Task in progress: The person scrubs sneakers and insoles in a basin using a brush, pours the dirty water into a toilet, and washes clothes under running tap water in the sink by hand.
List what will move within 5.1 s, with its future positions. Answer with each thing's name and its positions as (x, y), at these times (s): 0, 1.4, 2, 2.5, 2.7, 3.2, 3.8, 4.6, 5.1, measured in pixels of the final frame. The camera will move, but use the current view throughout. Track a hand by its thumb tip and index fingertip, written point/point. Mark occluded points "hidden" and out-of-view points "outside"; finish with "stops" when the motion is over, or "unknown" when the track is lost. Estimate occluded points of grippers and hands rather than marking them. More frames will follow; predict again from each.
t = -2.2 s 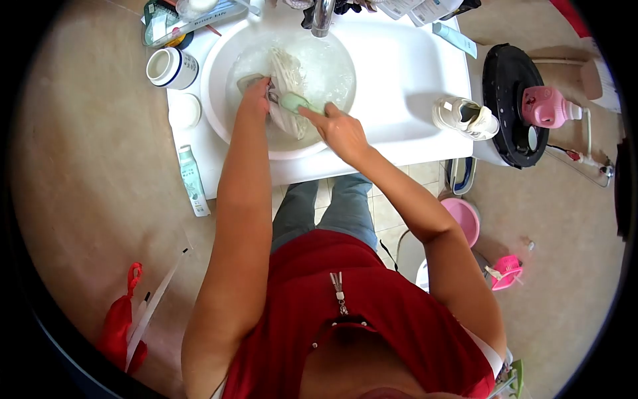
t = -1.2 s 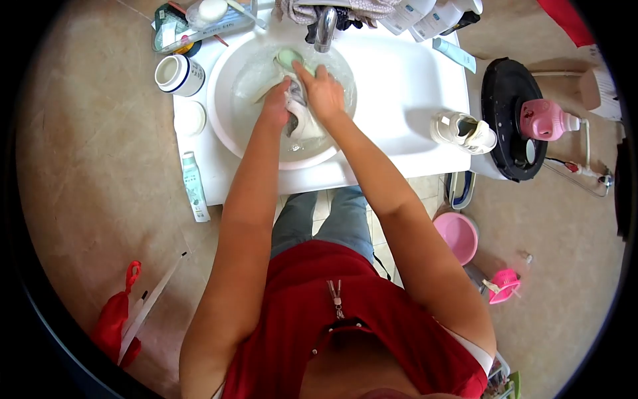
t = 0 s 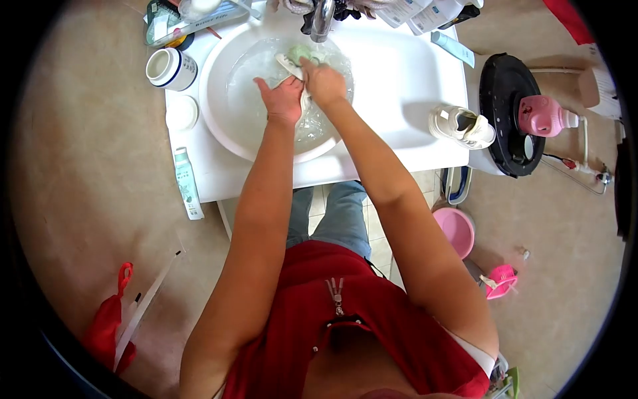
white sneaker: (297, 80) (298, 83) (296, 75) (298, 77) (297, 72) (292, 75) (296, 71) (278, 92) (274, 104)
light green scrub brush: (302, 58) (304, 84) (297, 86) (290, 93) (304, 68) (310, 89) (315, 79) (314, 114) (318, 70)
left hand: (256, 75)/(296, 71) (281, 72)/(301, 70) (271, 71)/(295, 67) (265, 73)/(296, 69) (273, 72)/(296, 66) (267, 70)/(286, 63) (276, 64)/(293, 60) (255, 72)/(269, 62) (303, 81)/(306, 82)
right hand: (306, 74)/(302, 62) (313, 98)/(309, 87) (309, 98)/(304, 89) (301, 111)/(296, 101) (311, 88)/(303, 75) (309, 105)/(311, 90) (319, 104)/(322, 80) (323, 138)/(317, 114) (331, 99)/(323, 74)

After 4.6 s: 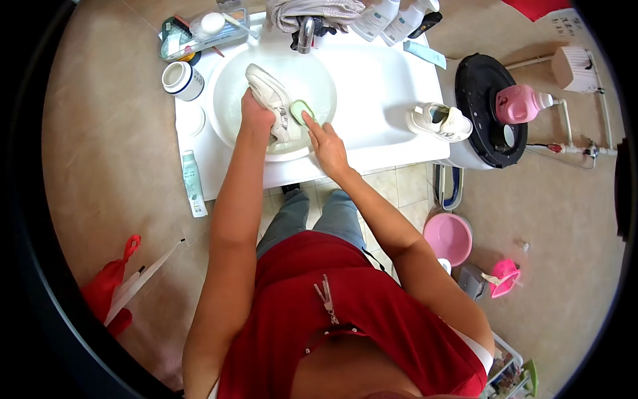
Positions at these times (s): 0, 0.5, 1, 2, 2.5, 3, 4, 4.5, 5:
white sneaker: (273, 100) (271, 107) (288, 104) (281, 102) (288, 109) (285, 99) (280, 101) stops
light green scrub brush: (303, 114) (303, 73) (297, 75) (288, 65) (283, 71) (286, 98) (290, 64) (293, 77) (299, 87)
left hand: (254, 83)/(266, 75) (293, 87)/(296, 89) (292, 116)/(291, 109) (260, 82)/(279, 86) (270, 86)/(278, 89) (256, 87)/(275, 90) (271, 85)/(270, 91) (272, 86)/(272, 93) (255, 65)/(269, 71)
right hand: (312, 134)/(306, 113) (315, 95)/(307, 76) (305, 83)/(303, 74) (292, 71)/(292, 65) (290, 84)/(285, 71) (295, 108)/(290, 97) (295, 72)/(292, 63) (296, 93)/(297, 77) (298, 93)/(296, 90)

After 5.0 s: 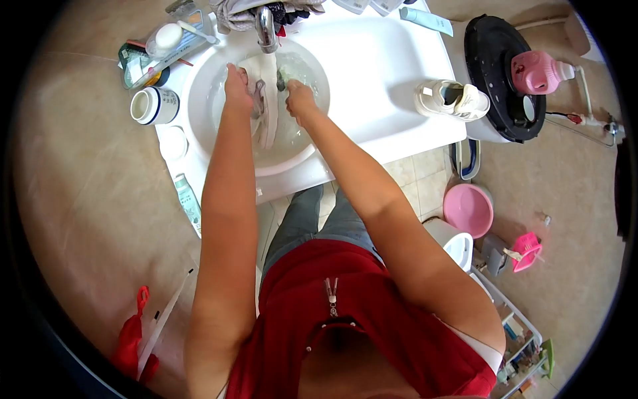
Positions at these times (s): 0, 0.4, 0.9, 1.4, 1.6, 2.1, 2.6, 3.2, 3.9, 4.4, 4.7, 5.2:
white sneaker: (263, 98) (280, 97) (294, 107) (274, 104) (257, 97) (265, 135) (257, 110) (255, 110) (253, 113) (251, 108) (255, 112) (257, 115)
light green scrub brush: (285, 80) (294, 76) (313, 78) (284, 119) (264, 111) (259, 105) (292, 79) (289, 86) (286, 82) (230, 100) (291, 77) (281, 101)
left hand: (231, 65)/(248, 69) (242, 62)/(263, 66) (286, 81)/(294, 93) (254, 103)/(268, 111) (220, 91)/(253, 89) (223, 110)/(252, 110) (216, 116)/(225, 110) (210, 106)/(227, 102) (206, 113)/(219, 110) (206, 108)/(221, 102) (210, 108)/(223, 106) (221, 108)/(227, 107)
right hand: (285, 87)/(282, 83) (306, 94)/(300, 77) (324, 91)/(323, 85) (303, 135)/(298, 121) (278, 132)/(267, 113) (274, 114)/(282, 113) (292, 91)/(299, 89) (296, 96)/(291, 92) (290, 88)/(291, 85) (247, 113)/(244, 104) (293, 86)/(295, 86) (293, 113)/(288, 99)

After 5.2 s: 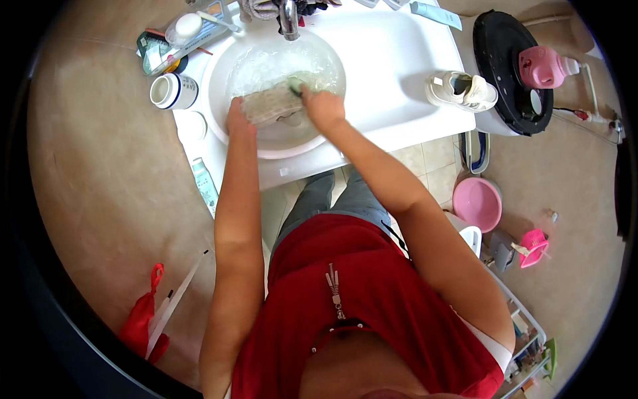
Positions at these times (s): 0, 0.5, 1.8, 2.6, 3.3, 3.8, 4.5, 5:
white sneaker: (274, 102) (291, 99) (283, 83) (289, 102) (291, 102) (287, 108) (256, 111) (283, 91)
light green scrub brush: (298, 88) (293, 95) (305, 65) (296, 103) (284, 82) (287, 90) (294, 106) (307, 76)
left hand: (239, 95)/(245, 94) (291, 128)/(281, 97) (287, 104)/(275, 81) (277, 90)/(293, 92) (275, 88)/(293, 90) (271, 92)/(287, 94) (237, 71)/(258, 74) (286, 83)/(270, 79)
right hand: (310, 100)/(305, 87) (305, 110)/(302, 101) (301, 87)/(303, 80) (303, 90)/(304, 88) (294, 84)/(298, 85) (297, 91)/(297, 91) (299, 111)/(307, 120) (307, 81)/(305, 80)

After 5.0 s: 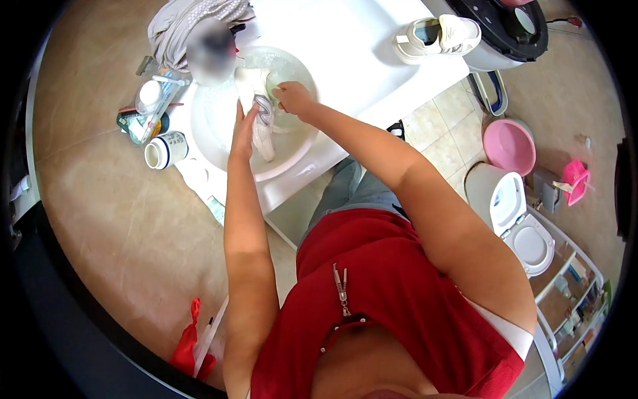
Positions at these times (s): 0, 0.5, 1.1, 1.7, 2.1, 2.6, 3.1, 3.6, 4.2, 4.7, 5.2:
white sneaker: (257, 112) (251, 117) (251, 128) (253, 122) (255, 120) (246, 97) (252, 93) (249, 102) (253, 99) (253, 94) (264, 113)
light green scrub brush: (274, 88) (263, 89) (255, 101) (263, 98) (269, 96) (275, 93) (280, 88) (290, 75) (317, 77) (422, 85) (438, 74)
left hand: (254, 105)/(244, 104) (242, 104)/(243, 104) (234, 116)/(252, 106) (233, 115)/(248, 105) (237, 110)/(251, 102) (262, 102)/(230, 93) (271, 101)/(237, 89) (267, 115)/(233, 97) (285, 118)/(260, 94) (272, 125)/(246, 96) (256, 106)/(266, 103)
right hand: (276, 92)/(275, 91) (269, 100)/(266, 97) (267, 113)/(270, 113) (272, 118)/(274, 117) (272, 109)/(274, 108) (289, 107)/(290, 101) (282, 110)/(282, 106) (300, 104)/(294, 67) (341, 107)/(325, 68) (447, 102)/(429, 83) (463, 84)/(447, 68)

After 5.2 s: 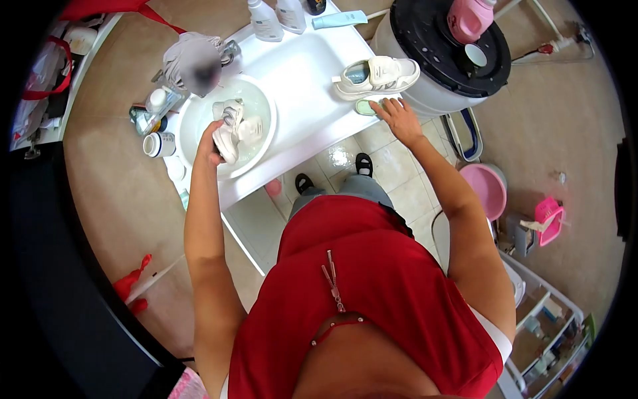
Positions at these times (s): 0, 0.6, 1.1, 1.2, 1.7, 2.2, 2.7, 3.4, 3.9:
white sneaker: (232, 130) (265, 101) (304, 68) (317, 60) (345, 47) (340, 47) (351, 46) stops
white plastic basin: (227, 127) (227, 127) (227, 127) (227, 127) (227, 127) (226, 127) (226, 128) (223, 135) (269, 181)
left hand: (222, 122)/(232, 122) (251, 102)/(267, 93) (288, 79)/(297, 73) (286, 70)/(296, 66) (298, 75)/(301, 74) (200, 157)/(194, 154) (187, 148)/(185, 150) (178, 145)/(180, 147) (218, 192)/(216, 189)
right hand: (389, 115)/(372, 101) (353, 121)/(350, 85) (346, 75)/(349, 46) (356, 60)/(353, 32) (375, 37)/(360, 27) (370, 25)/(373, 15) (259, 119)/(279, 105) (261, 139)/(276, 134) (333, 213)/(346, 197)

